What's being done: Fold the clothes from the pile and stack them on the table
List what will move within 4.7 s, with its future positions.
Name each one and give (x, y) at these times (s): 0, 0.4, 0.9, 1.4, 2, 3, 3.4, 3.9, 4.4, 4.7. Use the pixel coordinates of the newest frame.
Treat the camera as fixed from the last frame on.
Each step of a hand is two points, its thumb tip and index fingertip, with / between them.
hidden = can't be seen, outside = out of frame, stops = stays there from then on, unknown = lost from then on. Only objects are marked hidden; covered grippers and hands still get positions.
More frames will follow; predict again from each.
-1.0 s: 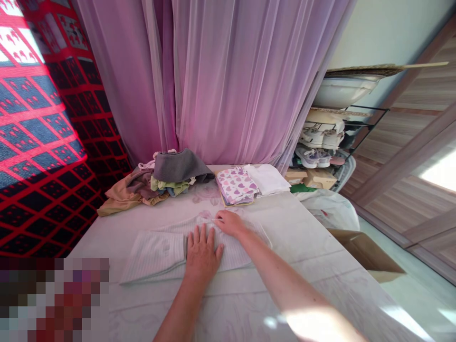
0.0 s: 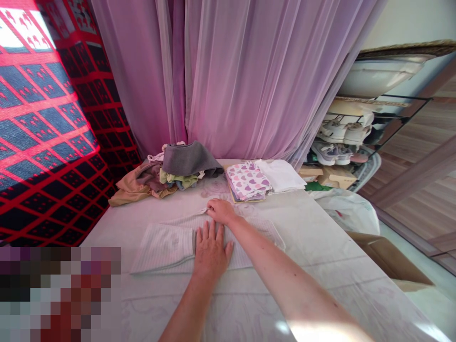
white ribbed pants: (204, 241) (206, 240) (206, 241) (205, 241) (205, 243) (204, 242) (205, 240) (207, 242) (213, 241) (214, 241)
left hand: (229, 241)/(221, 224) (229, 242)/(222, 225) (253, 263)/(250, 240) (251, 262)/(257, 245) (256, 269)/(260, 252) (242, 249)/(238, 233) (225, 239)/(221, 224) (224, 236)/(218, 222) (214, 222)/(216, 216) (214, 213)/(214, 213)
right hand: (208, 211)/(208, 211) (219, 209)/(221, 214) (239, 219)/(244, 221) (249, 223)/(247, 225) (251, 215)/(252, 215) (266, 227)/(271, 212) (246, 230)/(242, 215) (244, 237)/(241, 224) (245, 236)/(242, 226) (249, 235)/(244, 226)

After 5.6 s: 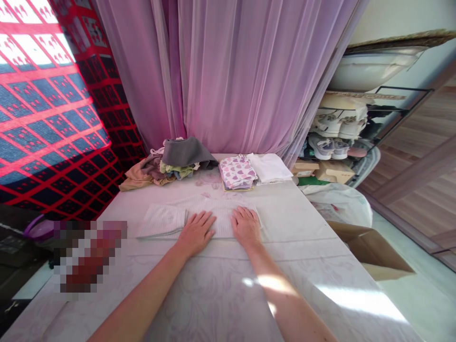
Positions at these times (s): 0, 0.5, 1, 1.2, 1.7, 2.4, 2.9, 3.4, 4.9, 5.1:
left hand: (213, 231)/(216, 218) (214, 231)/(216, 216) (213, 240)/(213, 225) (208, 232)/(210, 224) (202, 214)/(202, 217) (202, 212)/(205, 215) (188, 243)/(194, 243) (182, 240)/(185, 240) (210, 243)/(209, 246) (216, 242)/(217, 232)
right hand: (233, 217)/(231, 211) (231, 230)/(229, 217) (233, 234)/(228, 230) (235, 224)/(233, 226) (237, 217)/(231, 214) (221, 237)/(220, 242) (222, 241)/(220, 244) (222, 241)/(221, 244) (252, 238)/(248, 241) (251, 233)/(247, 232)

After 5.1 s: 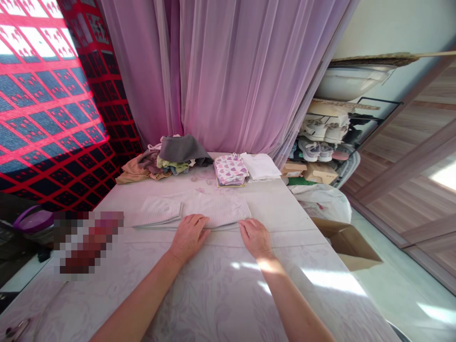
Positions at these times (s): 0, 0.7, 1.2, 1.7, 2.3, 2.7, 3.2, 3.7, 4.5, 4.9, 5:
left hand: (208, 231)/(209, 222) (217, 243)/(219, 227) (217, 244)/(219, 228) (214, 243)/(217, 230) (173, 214)/(175, 214) (175, 216)/(178, 216) (157, 215)/(156, 205) (153, 208)/(154, 202) (148, 203)/(151, 203) (154, 202)/(155, 201) (154, 205)/(158, 203)
right hand: (241, 223)/(237, 223) (230, 220)/(224, 218) (219, 213)/(217, 204) stops

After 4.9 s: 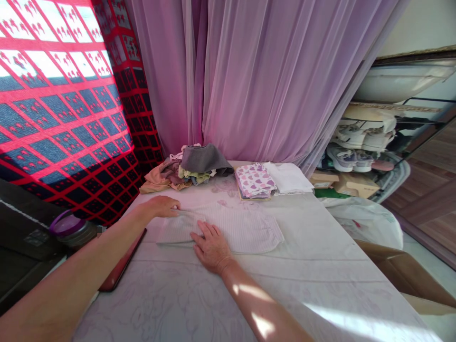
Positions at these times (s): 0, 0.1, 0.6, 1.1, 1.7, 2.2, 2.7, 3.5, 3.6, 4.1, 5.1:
white ribbed pants: (222, 229) (223, 227) (223, 226) (222, 228) (206, 231) (207, 228) (208, 229) (226, 229) stops
left hand: (177, 214)/(178, 212) (177, 218)/(180, 215) (178, 221)/(181, 213) (165, 208)/(165, 208) (129, 216)/(127, 214) (128, 216)/(125, 213) (130, 214)/(132, 205) (187, 221)/(190, 210) (189, 222)/(192, 212) (185, 228)/(181, 214) (172, 223)/(170, 226)
right hand: (194, 247)/(191, 233) (197, 244)/(194, 230) (201, 238)/(203, 224) (206, 235)/(204, 224) (202, 236)/(199, 229) (167, 226)/(164, 219) (167, 226)/(164, 217) (199, 207)/(189, 213) (197, 212)/(194, 212) (206, 227)/(210, 209) (197, 241)/(198, 226)

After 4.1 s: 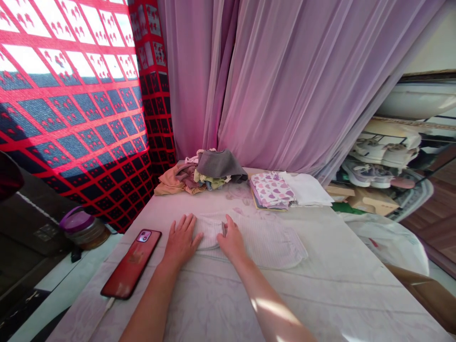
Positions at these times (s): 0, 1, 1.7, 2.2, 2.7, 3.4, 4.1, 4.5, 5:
white ribbed pants: (244, 238) (244, 239) (268, 233) (265, 235) (264, 238) (260, 236) (246, 251) stops
left hand: (200, 234)/(196, 218) (189, 227)/(186, 231) (262, 221)/(257, 223) (253, 241)/(248, 226) (256, 231)/(248, 216) (246, 234)/(235, 216) (219, 258)/(215, 235) (250, 269)/(242, 243) (238, 268)/(235, 247)
right hand: (221, 235)/(225, 216) (214, 250)/(215, 233) (257, 221)/(250, 217) (292, 241)/(290, 222) (273, 238)/(271, 225) (282, 237)/(280, 224) (271, 247)/(269, 228) (253, 246)/(252, 231) (253, 243)/(251, 232)

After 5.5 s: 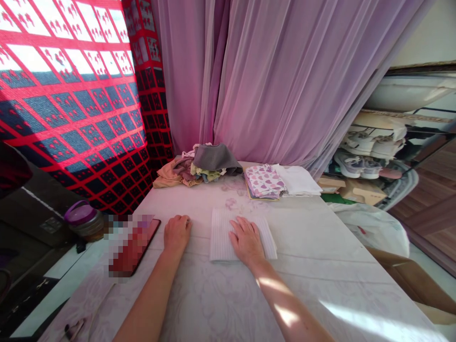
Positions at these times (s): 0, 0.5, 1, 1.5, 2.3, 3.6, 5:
white ribbed pants: (239, 235) (239, 235) (239, 235) (239, 235) (240, 237) (239, 234) (266, 153)
left hand: (189, 223)/(189, 222) (176, 212)/(168, 195) (173, 224)/(178, 222) (230, 249)/(233, 234) (231, 253)/(237, 238) (210, 225)/(208, 217) (195, 221)/(192, 215)
right hand: (232, 233)/(230, 222) (233, 232)/(230, 222) (233, 233)/(230, 223) (221, 212)/(216, 207) (211, 209)/(214, 207) (264, 229)/(266, 219) (274, 148)/(269, 136)

